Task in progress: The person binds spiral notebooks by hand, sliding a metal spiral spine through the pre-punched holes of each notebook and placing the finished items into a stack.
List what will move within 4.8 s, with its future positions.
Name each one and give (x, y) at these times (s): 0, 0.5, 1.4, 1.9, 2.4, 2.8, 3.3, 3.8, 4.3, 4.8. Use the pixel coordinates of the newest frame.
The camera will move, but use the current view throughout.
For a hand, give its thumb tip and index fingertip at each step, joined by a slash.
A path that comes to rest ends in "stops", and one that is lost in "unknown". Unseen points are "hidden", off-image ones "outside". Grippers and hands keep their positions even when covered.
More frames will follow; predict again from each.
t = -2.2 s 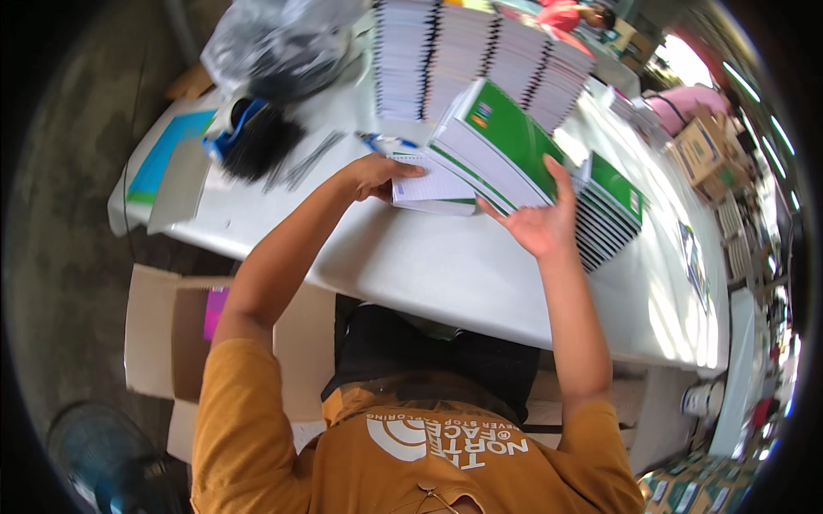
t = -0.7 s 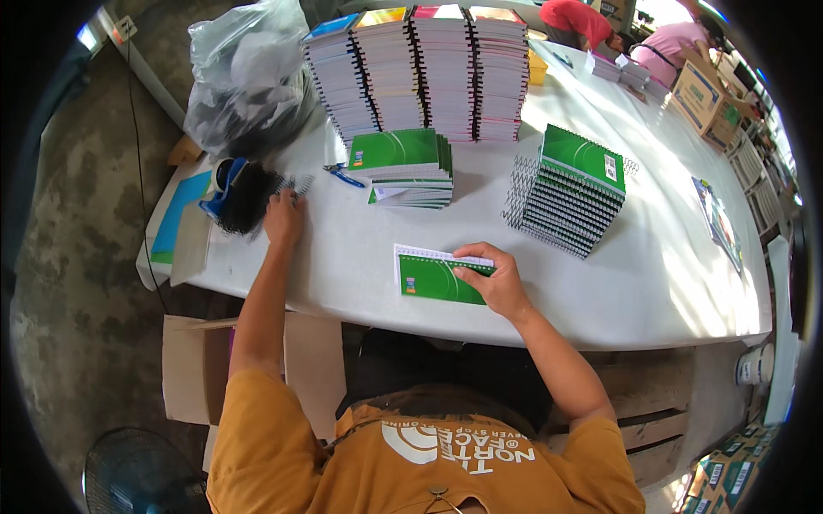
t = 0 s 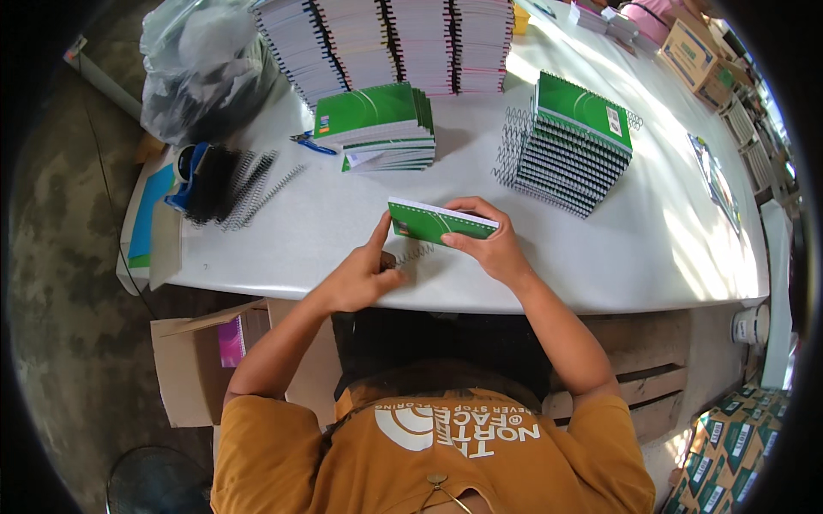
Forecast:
green notebook: (440, 224) (439, 227) (425, 252) (428, 264) (425, 290) (425, 257) (458, 253) (464, 252) (556, 177) (588, 107)
metal spiral coil: (409, 256) (378, 218) (372, 231) (329, 232) (385, 271) (384, 228) (397, 228) (398, 229) (557, 166) (592, 130)
left hand: (398, 274)/(391, 219) (372, 216)/(370, 236) (374, 245)/(376, 216) (419, 300)/(398, 236) (419, 303)/(356, 219) (448, 356)/(446, 274) (467, 271)/(484, 247) (472, 266)/(482, 249) (567, 187)/(571, 158) (549, 102)/(532, 93)
right hand: (447, 236)/(444, 211) (450, 235)/(441, 212) (440, 261)/(428, 241) (440, 269)/(430, 247) (430, 293)/(413, 272) (438, 279)/(434, 246) (456, 266)/(441, 249) (446, 260)/(445, 252) (555, 181)/(570, 146) (639, 147)/(624, 120)

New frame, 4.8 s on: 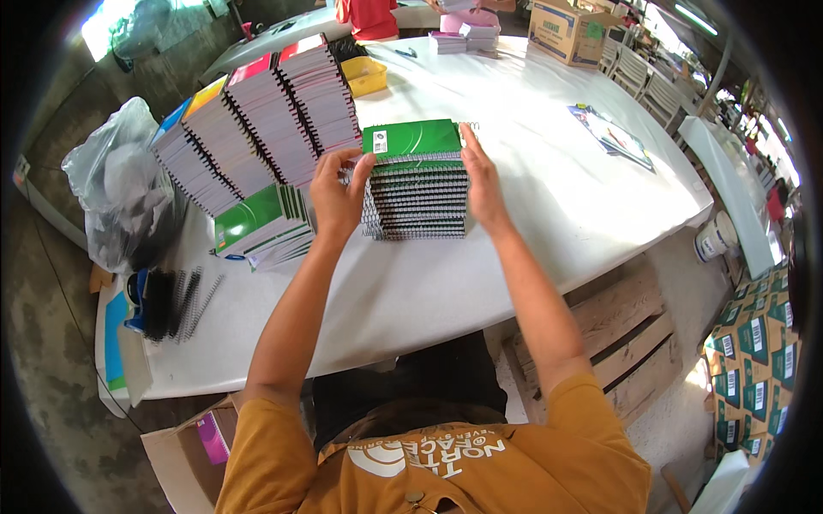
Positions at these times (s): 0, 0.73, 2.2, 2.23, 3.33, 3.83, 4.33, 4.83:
green notebook: hidden hidden (323, 290) (326, 293) (325, 314) (322, 322) (311, 346) (317, 350)
metal spiral coil: hidden hidden hidden hidden (263, 346) (273, 324) (225, 364) (233, 351)
left hand: (374, 154)/(361, 152) (313, 172)/(293, 158) (273, 305)/(238, 271) (240, 301)/(209, 277) (265, 314)/(270, 332) (302, 331)/(260, 291) (317, 366)/(239, 333) (328, 373)/(259, 331)
right hand: (471, 148)/(456, 129) (468, 178)/(489, 155) (339, 294)/(331, 277) (339, 298)/(331, 283) (338, 315)/(323, 301) (338, 325)/(321, 314) (323, 348)/(311, 334) (323, 352)/(307, 338)

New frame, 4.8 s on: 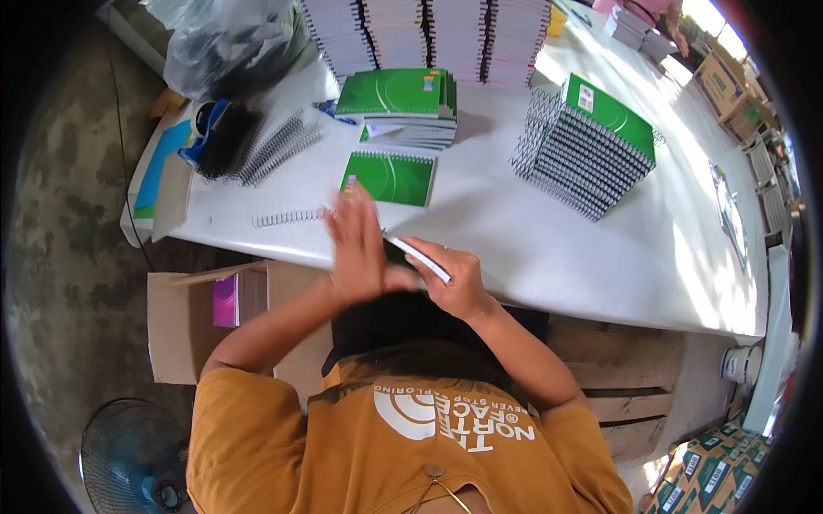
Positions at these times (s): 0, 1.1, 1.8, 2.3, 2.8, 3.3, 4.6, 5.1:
green notebook: (411, 256) (429, 239) (628, 132) (615, 113) stops
green notebook: (388, 179) (388, 179) (388, 179) (388, 179) (401, 179) (443, 258) (447, 199) (444, 202)
metal spiral coil: (315, 216) (374, 205) (650, 107) (629, 103) (621, 99) stops
metal spiral coil: hidden hidden hidden hidden hidden hidden (386, 181) (372, 170)
left hand: (408, 286)/(358, 207) (448, 258)/(459, 225) (579, 119)/(569, 55) (613, 104)/(588, 73) (396, 165)/(394, 140) (411, 252)/(399, 198) (378, 174)/(371, 201) (383, 163)/(381, 171)
right hand: (417, 262)/(410, 239) (431, 248)/(424, 223) (669, 160)/(669, 140) (664, 148)/(655, 136) (576, 242)/(561, 225) (458, 282)/(457, 263) (458, 206)/(451, 181) (457, 211)/(447, 187)

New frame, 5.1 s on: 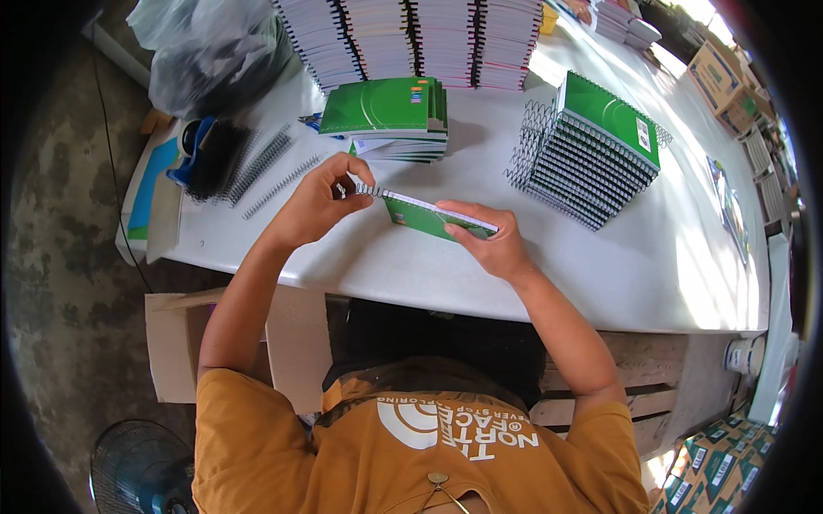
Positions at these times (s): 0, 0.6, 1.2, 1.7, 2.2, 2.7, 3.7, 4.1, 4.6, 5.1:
green notebook: (437, 218) (428, 242) (413, 297) (423, 299) (435, 268) (435, 258) (614, 117) stops
green notebook: (375, 105) (375, 105) (375, 105) (375, 105) (375, 105) (375, 105) (375, 105) (379, 112) (432, 195) (435, 200)
metal spiral coil: (360, 189) (330, 218) (332, 249) (377, 267) (377, 251) (377, 232) (605, 133) (611, 136) hidden hidden
metal spiral coil: hidden hidden hidden hidden hidden hidden hidden hidden (294, 167) (373, 191)
left hand: (371, 182)/(370, 190) (406, 257)/(384, 190) (408, 336)/(372, 251) (430, 337)/(405, 264) (435, 276)/(448, 253) (446, 270)/(453, 256) (552, 83)/(540, 87) (378, 153)/(382, 124) (295, 167)/(287, 153) (367, 187)/(363, 201)
right hand: (451, 228)/(440, 203) (440, 249)/(430, 228) (421, 299)/(403, 276) (416, 294)/(401, 264) (422, 270)/(413, 251) (424, 266)/(419, 257) (648, 155)/(647, 155) (520, 211)/(536, 165) (449, 205)/(441, 185) (445, 207)/(436, 188)

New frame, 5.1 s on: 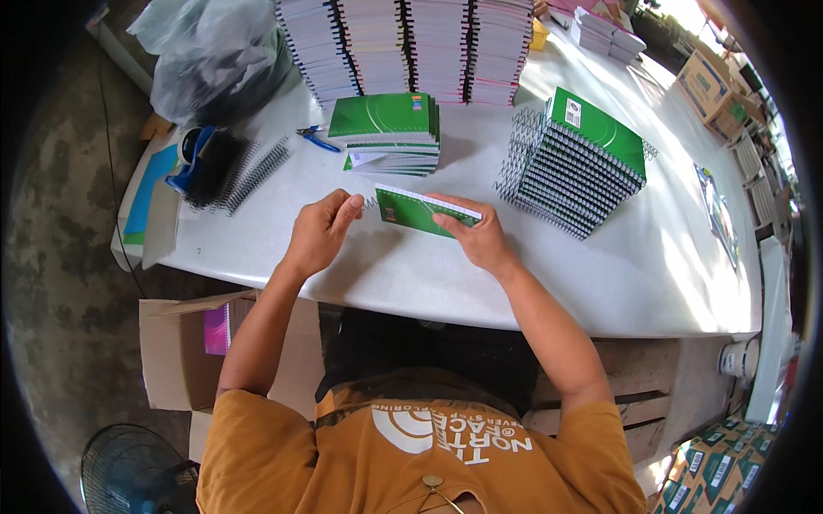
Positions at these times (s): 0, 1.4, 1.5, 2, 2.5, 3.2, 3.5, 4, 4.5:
green notebook: (426, 212) (390, 274) (393, 276) (394, 269) (410, 281) (413, 264) (418, 264) (613, 41) (596, 120)
metal spiral coil: (366, 203) (306, 241) (314, 225) (347, 242) (343, 238) (366, 247) (370, 254) (632, 41) (607, 106)
left hand: (361, 199)/(357, 213) (389, 303)/(329, 234) (392, 328)/(342, 261) (408, 334)/(376, 253) (427, 332)/(396, 248) (428, 273)/(438, 256) (433, 271)/(439, 248) (627, 85)/(621, 58) (571, 89)/(541, 85)
right hand: (435, 219)/(427, 200) (399, 281)/(390, 258) (402, 282)/(393, 259) (406, 285)/(392, 260) (402, 282)/(394, 253) (407, 272)/(401, 259) (415, 267)/(408, 245) (687, 155)/(682, 144) (643, 149)/(634, 141)

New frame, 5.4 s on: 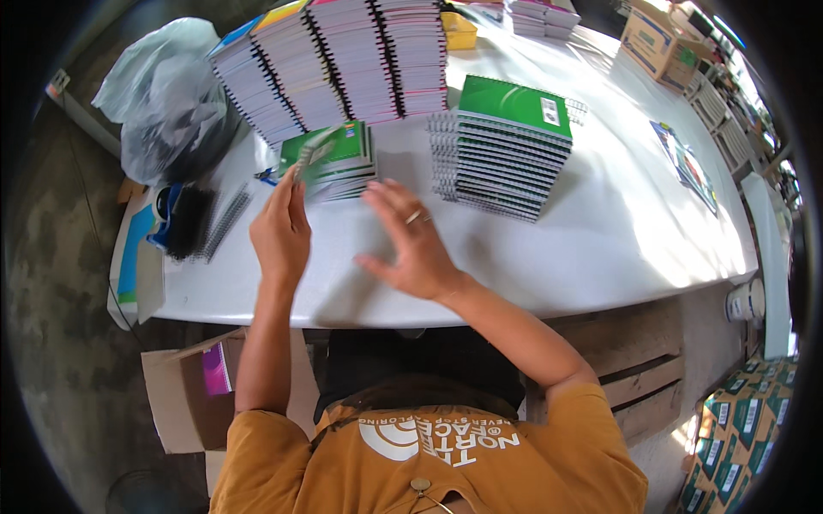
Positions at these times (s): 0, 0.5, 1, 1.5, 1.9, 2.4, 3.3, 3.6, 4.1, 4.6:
green notebook: (312, 154) (355, 245) (359, 244) (361, 244) (357, 251) (345, 277) (337, 264) (331, 265) (358, 263) (407, 187)
metal spiral coil: hidden (238, 215) (341, 276) (300, 237) (296, 246) (278, 271) (316, 252) (323, 254) (305, 269) (409, 163)
left hand: (308, 191)/(307, 175) (238, 217)/(230, 213) (318, 267)/(310, 243) (295, 236)/(296, 245) (303, 253)/(305, 227) (376, 337)/(317, 282) (401, 354)/(369, 282) (398, 319)/(365, 260) (372, 266)/(371, 247) (380, 186)/(368, 154)
right hand: (369, 248)/(376, 196) (366, 247)/(352, 230) (367, 247)/(353, 229) (369, 248)/(352, 230) (368, 256)/(353, 240) (356, 278)/(342, 261) (363, 275)/(344, 235) (364, 271)/(347, 225) (356, 272)/(349, 238) (438, 198)/(448, 153)

